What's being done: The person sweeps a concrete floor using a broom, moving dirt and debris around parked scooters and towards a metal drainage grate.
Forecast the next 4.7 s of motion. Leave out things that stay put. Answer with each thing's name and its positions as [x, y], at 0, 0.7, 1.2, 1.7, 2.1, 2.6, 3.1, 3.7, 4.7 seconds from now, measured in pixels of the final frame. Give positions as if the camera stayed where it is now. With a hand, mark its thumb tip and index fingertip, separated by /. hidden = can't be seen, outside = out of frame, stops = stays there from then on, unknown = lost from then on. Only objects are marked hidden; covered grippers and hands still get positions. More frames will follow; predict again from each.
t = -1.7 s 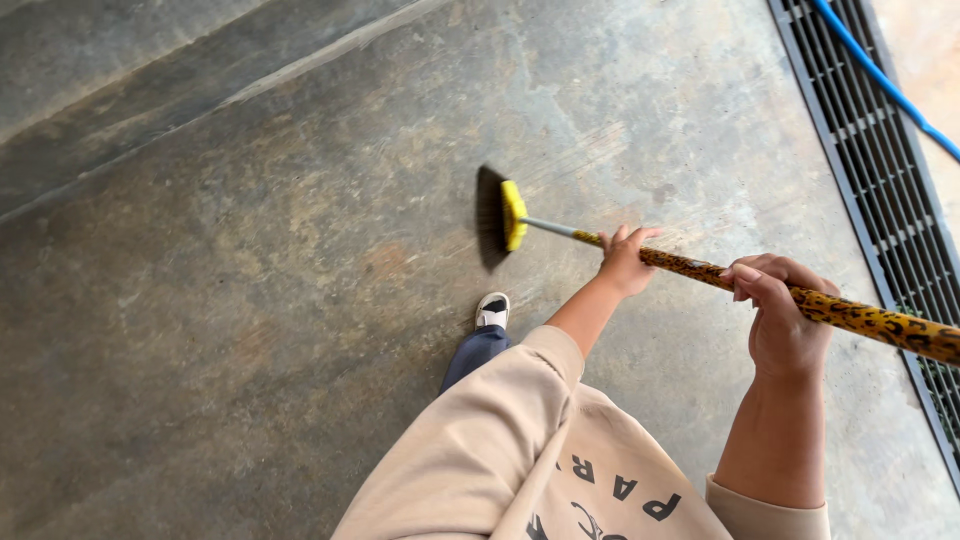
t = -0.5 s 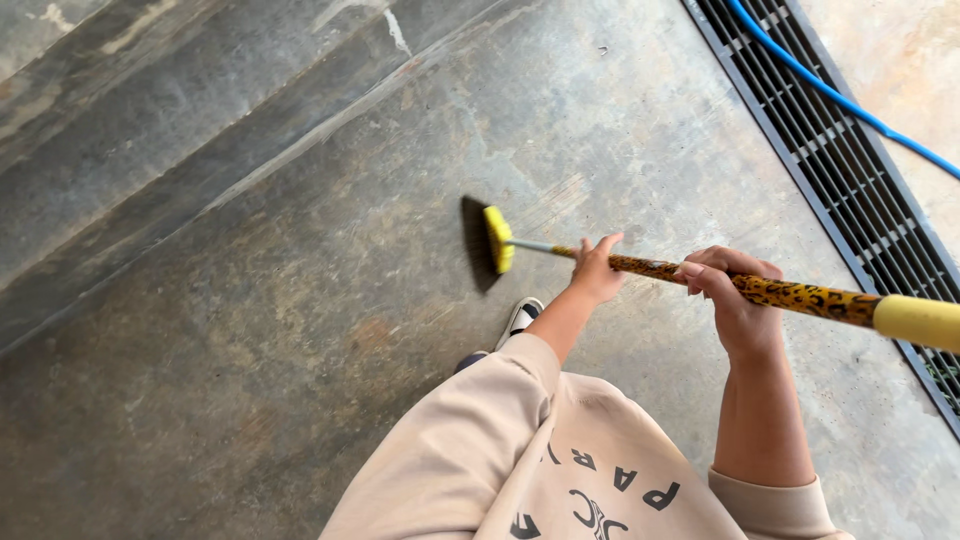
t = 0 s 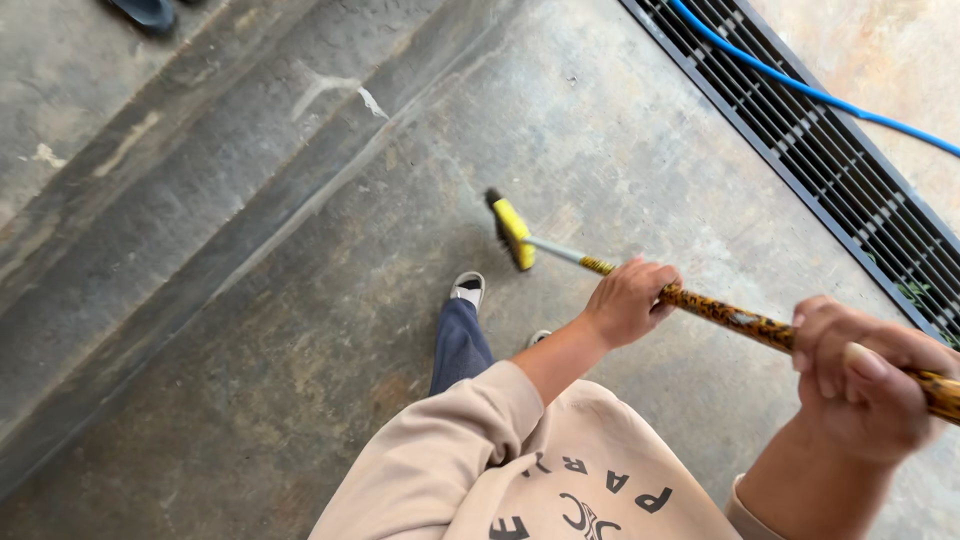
yellow broom with leopard-print handle: [684, 299] [507, 174] [610, 178] [463, 162] [626, 67] [669, 93] [676, 81] [661, 41] outside
left hand: [669, 292]/[668, 281] [499, 198]/[503, 172] [613, 196]/[613, 182] [460, 188]/[456, 163] [605, 94]/[615, 68] [641, 125]/[643, 118] [649, 118]/[651, 118] [640, 83]/[630, 82] outside
right hand: [851, 346]/[842, 375] [544, 149]/[537, 153] [728, 196]/[716, 222] [510, 116]/[506, 136] [678, 24]/[669, 45] [852, 32]/[842, 66] [733, 16]/[746, 41] outside/[832, 28] outside

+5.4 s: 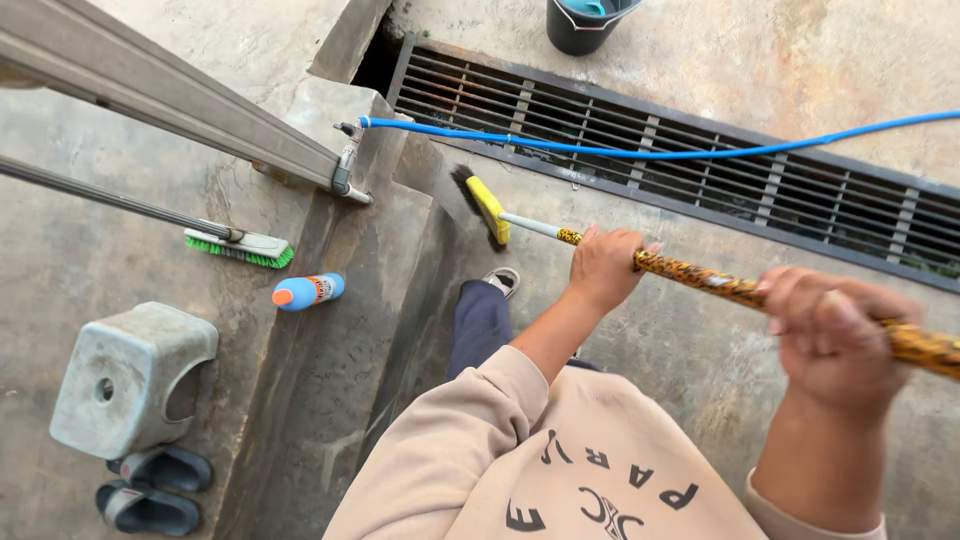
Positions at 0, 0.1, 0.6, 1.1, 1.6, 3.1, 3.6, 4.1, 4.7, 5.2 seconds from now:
yellow broom with leopard-print handle: [657, 264] [642, 232] [593, 173] [606, 188] [716, 290] [797, 384] [835, 460] [842, 414] outside [773, 216]
left hand: [650, 244]/[629, 249] [632, 227]/[613, 234] [601, 189]/[591, 189] [600, 203]/[592, 202] [686, 300]/[682, 292] [747, 356]/[746, 359] [771, 442]/[770, 426] [795, 396]/[773, 384] outside [835, 266]/[814, 263]
right hand: [822, 298]/[809, 340] [800, 238]/[793, 292] [645, 122]/[639, 163] [679, 168]/[662, 195] [891, 376]/[840, 406] [938, 466]/[903, 475] outside outside outside [706, 307]/[697, 313]

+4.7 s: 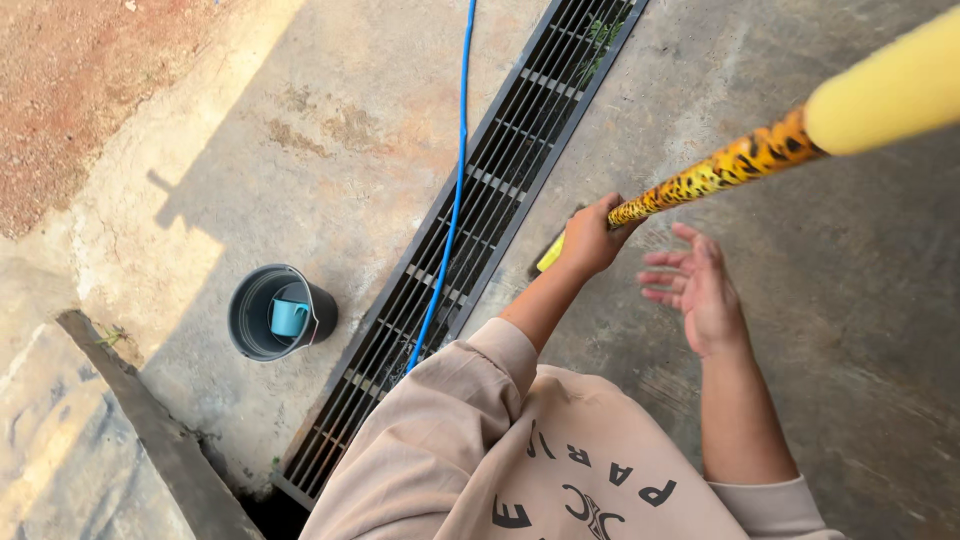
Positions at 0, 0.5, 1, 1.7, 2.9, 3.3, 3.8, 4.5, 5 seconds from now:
yellow broom with leopard-print handle: [636, 208] [507, 300] [464, 242] [516, 295] [624, 314] [609, 185] [625, 144] [573, 87] [555, 75]
left hand: [644, 221]/[626, 215] [560, 309]/[555, 316] [501, 215]/[484, 235] [507, 249]/[505, 256] [631, 259]/[625, 274] [656, 133]/[641, 165] [605, 35]/[581, 83] [612, 47]/[585, 59] outside/[536, 10]
right hand: [703, 249]/[676, 233] [582, 355]/[586, 356] [493, 230]/[498, 228] [533, 299]/[540, 299] [633, 330]/[637, 330] [591, 204]/[597, 204] [614, 177]/[616, 180] [556, 107]/[563, 105] [569, 115]/[574, 118]

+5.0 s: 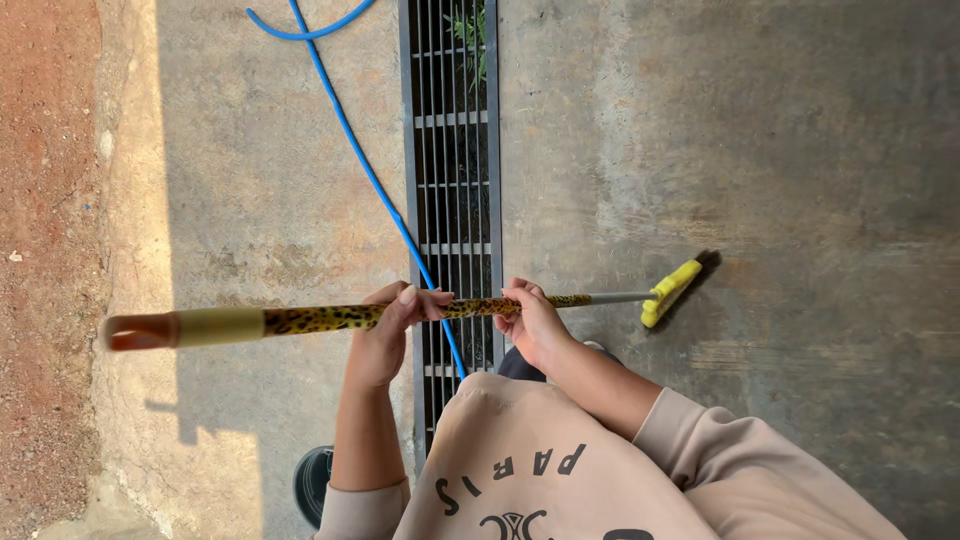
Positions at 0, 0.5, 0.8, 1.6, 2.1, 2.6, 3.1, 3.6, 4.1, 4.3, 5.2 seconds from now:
yellow broom with leopard-print handle: [477, 307] [466, 236] [470, 226] [651, 211] [681, 118] [766, 217] [591, 106] [524, 73] [494, 13] outside outside
left hand: [409, 293]/[425, 316] [494, 265]/[471, 275] [373, 283]/[379, 311] [684, 167]/[681, 191] [828, 101]/[738, 170] [778, 179]/[767, 190] [653, 63]/[626, 92] outside/[480, 41] outside outside outside
right hand: [507, 291]/[513, 284] [456, 219]/[462, 206] [473, 213]/[481, 209] [638, 217]/[642, 211] [621, 134]/[618, 134] [757, 211]/[760, 208] [563, 114]/[564, 108] [529, 88]/[536, 88] [474, 39]/[473, 27] outside [674, 11]/[676, 12]

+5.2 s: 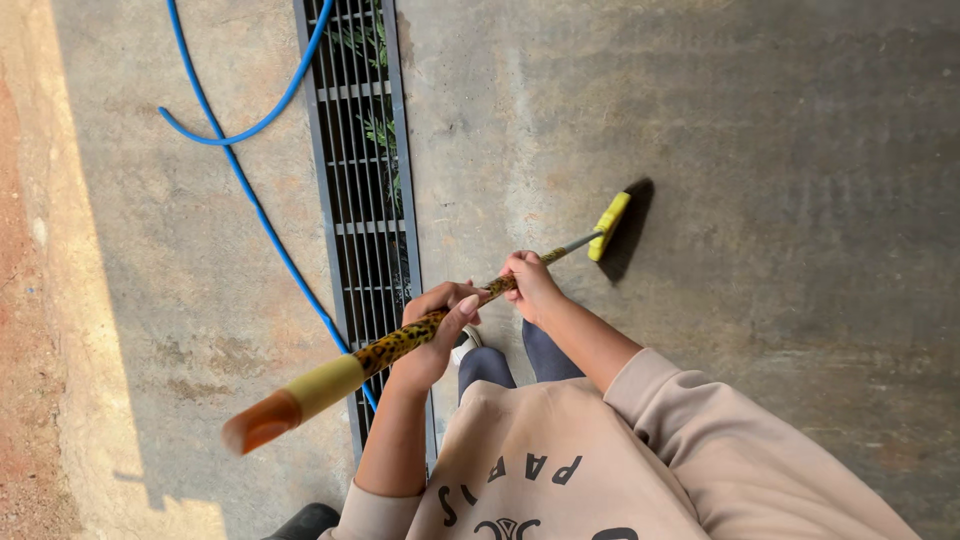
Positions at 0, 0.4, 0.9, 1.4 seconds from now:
yellow broom with leopard-print handle: [495, 288] [368, 287] [561, 264] [496, 239]
left hand: [480, 305]/[474, 320] [384, 349]/[368, 371] [498, 253]/[516, 264] [457, 247]/[469, 260]
right hand: [513, 261]/[515, 260] [368, 254]/[370, 243] [588, 252]/[595, 243] [517, 221]/[519, 214]

